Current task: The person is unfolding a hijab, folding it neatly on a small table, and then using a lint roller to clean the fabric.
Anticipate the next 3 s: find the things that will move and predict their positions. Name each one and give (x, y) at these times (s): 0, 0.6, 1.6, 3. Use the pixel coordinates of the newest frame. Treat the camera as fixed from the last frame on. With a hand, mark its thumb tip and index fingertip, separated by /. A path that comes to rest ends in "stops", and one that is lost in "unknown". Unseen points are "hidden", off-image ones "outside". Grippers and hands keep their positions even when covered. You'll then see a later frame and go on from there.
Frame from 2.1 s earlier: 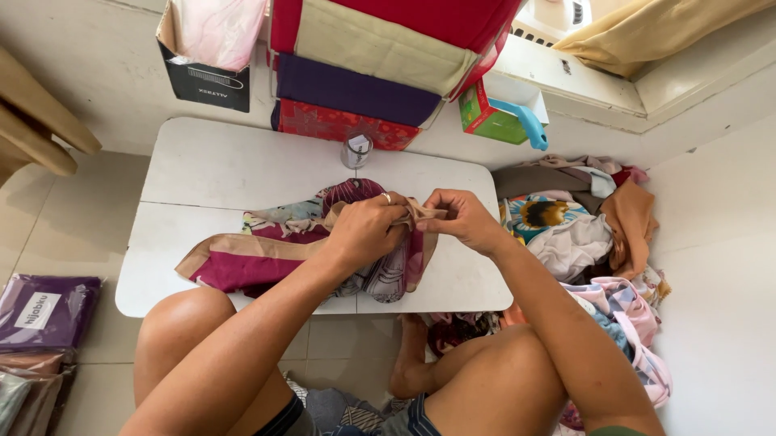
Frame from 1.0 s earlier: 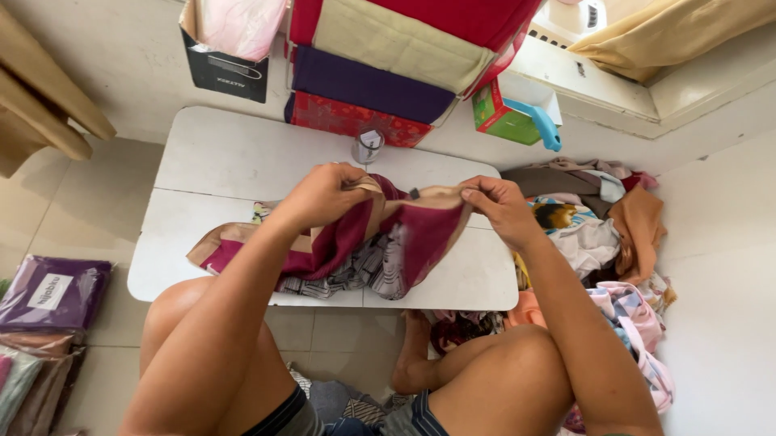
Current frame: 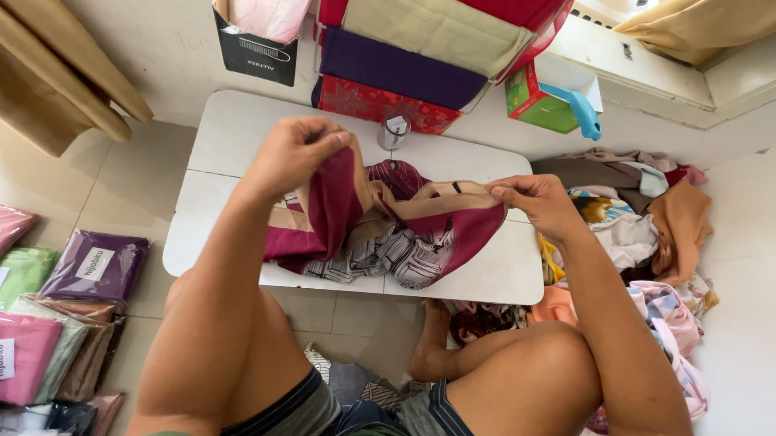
maroon bicycle-print hijab with tan border: (378, 224) (355, 197) (382, 228) (338, 205)
left hand: (349, 144)/(350, 147) (56, 51)/(65, 65) (378, 164)/(387, 172) (413, 217)/(403, 191)
right hand: (492, 189)/(486, 185) (647, 190)/(655, 190) (494, 190)/(493, 185) (432, 159)/(416, 172)

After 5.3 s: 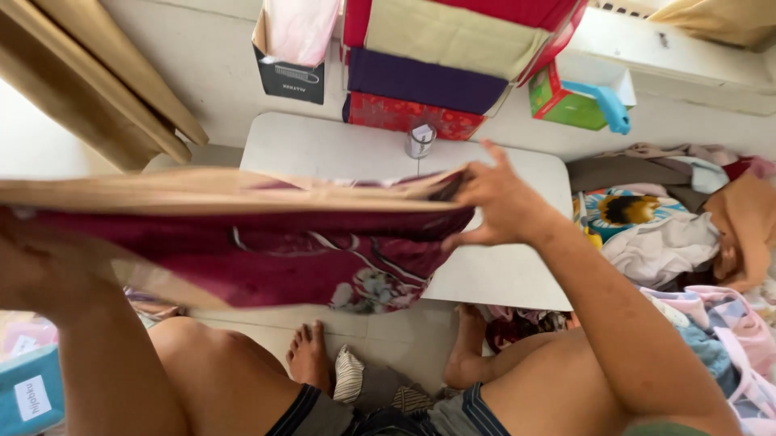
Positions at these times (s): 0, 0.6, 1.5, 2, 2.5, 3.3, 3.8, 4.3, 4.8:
maroon bicycle-print hijab with tan border: (279, 242) (429, 154) (338, 183) (355, 212) (357, 198) (348, 242) (367, 232) (345, 229) (344, 223)
left hand: outside/(18, 233) outside (149, 44)/(155, 48) (149, 53)/(158, 57) (151, 45)/(164, 58) (172, 67)/(180, 88) (180, 69)/(166, 111) (152, 81)/(127, 112) (153, 82)/(127, 115)
right hand: (449, 254)/(456, 217) outside (534, 270)/(523, 268) (574, 311)/(581, 289) (558, 275)/(571, 264) (573, 339)/(582, 316) (594, 371)/(601, 342) (567, 321)/(574, 318) (545, 329)/(564, 310)

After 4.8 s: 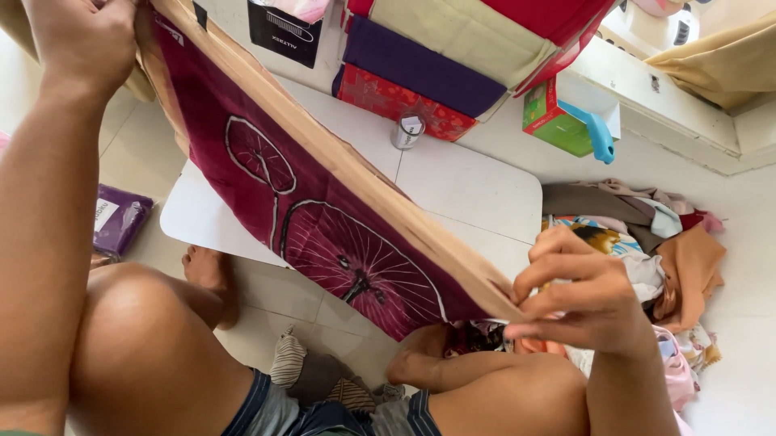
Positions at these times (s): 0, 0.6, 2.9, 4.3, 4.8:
maroon bicycle-print hijab with tan border: (315, 194) (312, 198) (359, 169) (343, 233) (348, 234)
left hand: outside/(81, 21) outside/(86, 25) (138, 95)/(159, 111) (255, 138)/(258, 143) (280, 146)/(299, 141)
right hand: (505, 338)/(527, 322) (500, 315)/(505, 313) (632, 289)/(615, 261) (470, 225)/(466, 223) (468, 228)/(465, 216)

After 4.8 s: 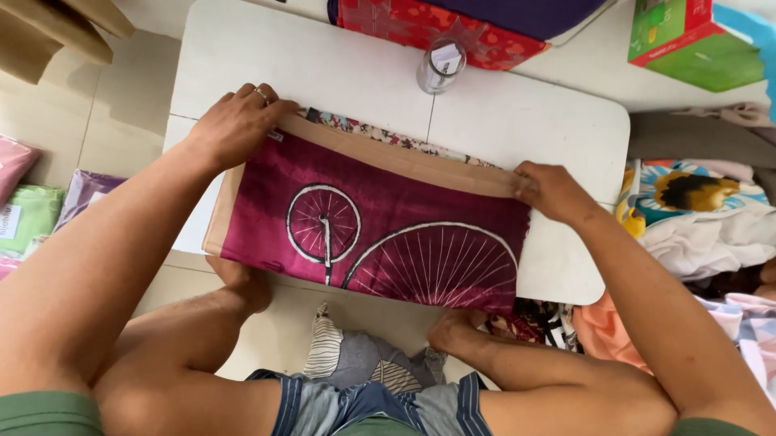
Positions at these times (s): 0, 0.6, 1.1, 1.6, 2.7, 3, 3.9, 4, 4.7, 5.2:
maroon bicycle-print hijab with tan border: (370, 212) (382, 186) stops
blue lint roller: (749, 30) (749, 30) (749, 30) (740, 26) (534, 151) (519, 187) (403, 150) (349, 135) (417, 143) (549, 177)
left hand: (266, 119)/(290, 107) (301, 218)/(323, 139) (293, 204)/(314, 115) (256, 117)/(244, 72) (263, 207)/(270, 203) (264, 206)/(267, 200) (263, 191)/(259, 155) (263, 191)/(257, 158) (259, 206)/(256, 181) (255, 197)/(261, 184)
right hand: (520, 194)/(517, 176) (476, 247)/(476, 169) (481, 233)/(482, 161) (745, 44)/outside (539, 190)/(547, 158) (539, 203)/(544, 183) (444, 154)/(419, 136) (389, 138)/(363, 120) (465, 153)/(437, 133) (597, 202)/(577, 176)

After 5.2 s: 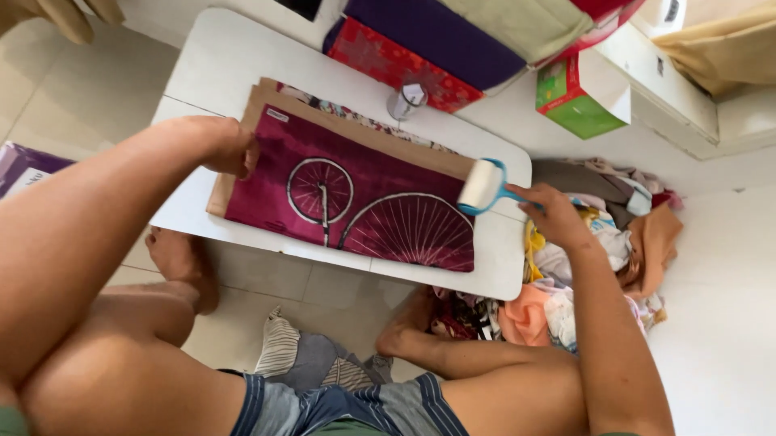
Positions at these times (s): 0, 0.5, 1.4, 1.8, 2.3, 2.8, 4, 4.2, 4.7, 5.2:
blue lint roller: (486, 188) (488, 223) (250, 167) (249, 165) (252, 197) (380, 238) (470, 170) (463, 221) (452, 247) (308, 214)
left hand: (244, 180)/(247, 171) (232, 179)/(231, 173) (251, 123)/(252, 124) (247, 143)/(246, 136) (259, 145)/(257, 132) (232, 217)/(266, 177) (238, 189)/(239, 173) (239, 182)/(239, 170) (243, 175)/(237, 166) (265, 152)/(256, 139)
right hand: (519, 207)/(505, 187) (516, 233)/(500, 217) (293, 183)/(271, 163) (290, 194)/(269, 167) (291, 222)/(269, 201) (418, 257)/(397, 243) (473, 192)/(477, 175) (477, 234)/(476, 226) (489, 259)/(480, 242) (336, 228)/(320, 204)

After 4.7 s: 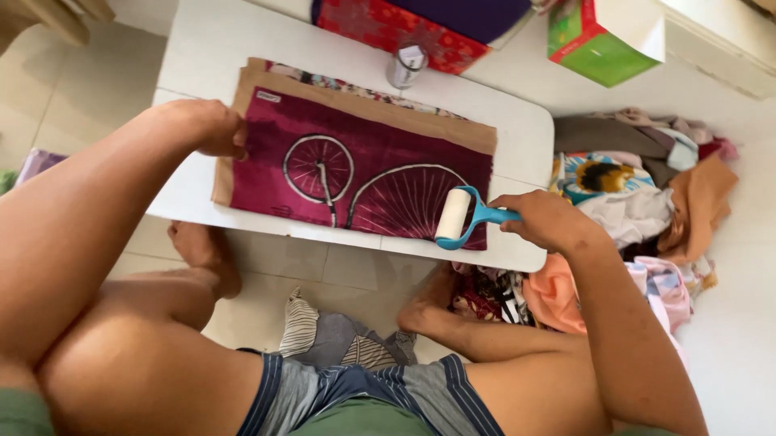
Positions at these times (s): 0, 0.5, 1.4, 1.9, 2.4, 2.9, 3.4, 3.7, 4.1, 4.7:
blue lint roller: (463, 217) (308, 192) (232, 178) (402, 165) (247, 94) (296, 92) (380, 113) (507, 150) (491, 175) (490, 215)
left hand: (244, 157)/(239, 149) (263, 132)/(254, 119) (274, 122)/(266, 108) (242, 112)/(243, 113) (225, 129)/(229, 125) (240, 153)/(260, 142) (244, 171)/(266, 132) (254, 163)/(264, 133) (268, 143)/(278, 114) (270, 143)/(280, 113)
right hand: (503, 226)/(493, 209) (337, 204)/(320, 181) (266, 193)/(253, 172) (427, 169)/(416, 151) (280, 105)/(263, 85) (330, 96)/(313, 78) (415, 119)/(399, 98) (537, 154)/(526, 137) (505, 181)/(512, 172) (501, 208)/(508, 211)

